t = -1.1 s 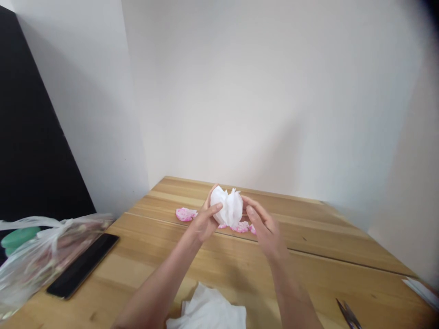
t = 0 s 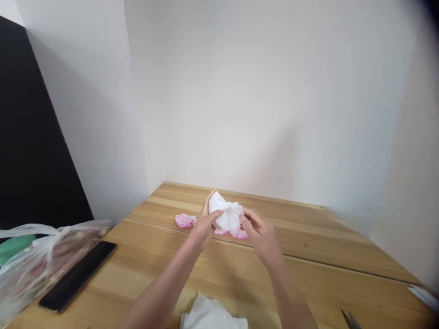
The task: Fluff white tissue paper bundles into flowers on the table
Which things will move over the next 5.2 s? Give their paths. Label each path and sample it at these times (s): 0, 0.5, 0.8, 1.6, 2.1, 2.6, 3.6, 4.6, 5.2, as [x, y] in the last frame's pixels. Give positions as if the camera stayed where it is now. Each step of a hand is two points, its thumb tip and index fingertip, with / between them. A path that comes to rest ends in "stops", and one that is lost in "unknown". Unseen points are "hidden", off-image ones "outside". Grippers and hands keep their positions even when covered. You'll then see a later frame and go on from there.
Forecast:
white tissue paper flower: [226, 213] [231, 214] [233, 219] [228, 210] [231, 212] [232, 214] [230, 211] [230, 212] [238, 215]
left hand: [225, 209]/[215, 189] [235, 216]/[223, 194] [228, 210]/[229, 206] [218, 202]/[215, 190] [228, 207]/[219, 191] [229, 216]/[218, 191] [226, 209]/[216, 190] [213, 198]/[218, 190] [230, 212]/[231, 200]
right hand: [241, 215]/[234, 208] [241, 213]/[239, 221] [244, 211]/[242, 221] [248, 213]/[245, 206] [240, 219]/[238, 220] [248, 215]/[246, 215] [241, 219]/[241, 220] [246, 219]/[243, 214] [249, 212]/[248, 216]

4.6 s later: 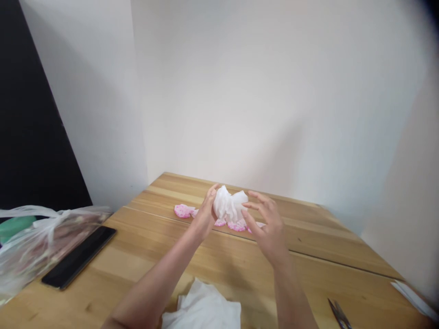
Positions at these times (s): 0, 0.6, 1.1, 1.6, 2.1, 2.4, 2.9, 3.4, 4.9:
white tissue paper flower: [230, 205] [238, 208] [236, 210] [230, 207] [234, 208] [235, 211] [247, 213] [242, 211] [236, 203]
left hand: [214, 190]/[219, 183] [230, 204]/[231, 193] [236, 214]/[235, 205] [231, 204]/[232, 198] [232, 208]/[229, 195] [232, 207]/[230, 195] [228, 202]/[229, 192] [236, 214]/[236, 201] [230, 204]/[230, 203]
right hand: [246, 212]/[243, 207] [249, 205]/[248, 210] [249, 205]/[247, 210] [246, 213]/[245, 208] [258, 218]/[254, 213] [244, 219]/[244, 211] [254, 216]/[253, 223] [249, 214]/[250, 225] [238, 218]/[237, 208]

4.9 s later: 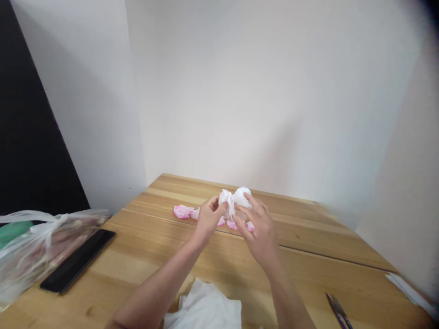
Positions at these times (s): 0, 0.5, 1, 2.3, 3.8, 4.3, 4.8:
left hand: [228, 204]/[229, 203] [232, 207]/[233, 195] [229, 208]/[230, 193] [229, 206]/[230, 209] [222, 199]/[222, 202] stops
right hand: [237, 217]/[235, 207] [245, 213]/[239, 210] [242, 214]/[238, 211] [239, 216]/[237, 220] [234, 220]/[229, 222] [236, 218]/[233, 224] [242, 216]/[236, 210]

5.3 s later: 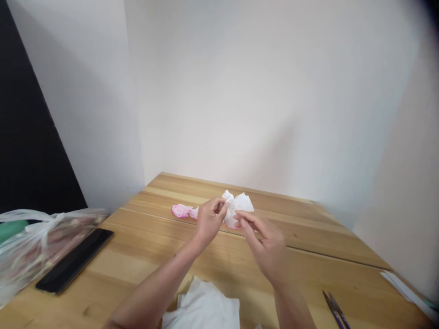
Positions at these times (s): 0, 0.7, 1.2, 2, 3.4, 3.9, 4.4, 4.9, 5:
left hand: [227, 204]/[228, 207] [234, 212]/[240, 208] [225, 204]/[228, 201] [225, 202]/[228, 198] [229, 202]/[228, 203] [232, 206]/[233, 213] [234, 209]/[233, 213] [232, 204]/[230, 208] [231, 204]/[229, 208]
right hand: [244, 221]/[235, 213] [245, 212]/[243, 198] [254, 210]/[252, 197] [239, 217]/[231, 215] [244, 213]/[235, 208] [237, 215]/[236, 208] [243, 214]/[237, 215] [247, 211]/[242, 217] [248, 210]/[244, 217]

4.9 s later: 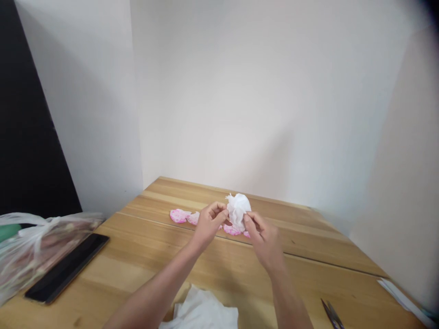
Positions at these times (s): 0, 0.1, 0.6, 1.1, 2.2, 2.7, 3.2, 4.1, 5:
left hand: [231, 209]/[228, 213] [230, 209]/[228, 213] [230, 208]/[228, 210] [230, 207]/[229, 212] [234, 216]/[233, 217] [230, 212]/[229, 208] [227, 205]/[227, 209] [231, 214]/[229, 216] [234, 218]/[230, 214]

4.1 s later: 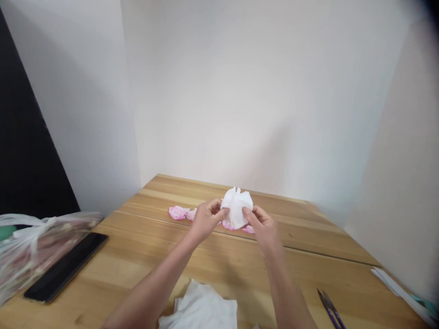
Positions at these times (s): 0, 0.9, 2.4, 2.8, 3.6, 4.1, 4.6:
left hand: [229, 210]/[227, 212] [232, 213]/[228, 209] [221, 199]/[222, 211] [227, 207]/[223, 209] [227, 206]/[224, 217] [226, 206]/[219, 220] [219, 199]/[211, 214]
right hand: [243, 208]/[241, 214] [238, 213]/[235, 219] [242, 212]/[237, 208] [238, 217]/[228, 209] [237, 213]/[235, 201] [242, 211]/[241, 199] [246, 211]/[244, 197]

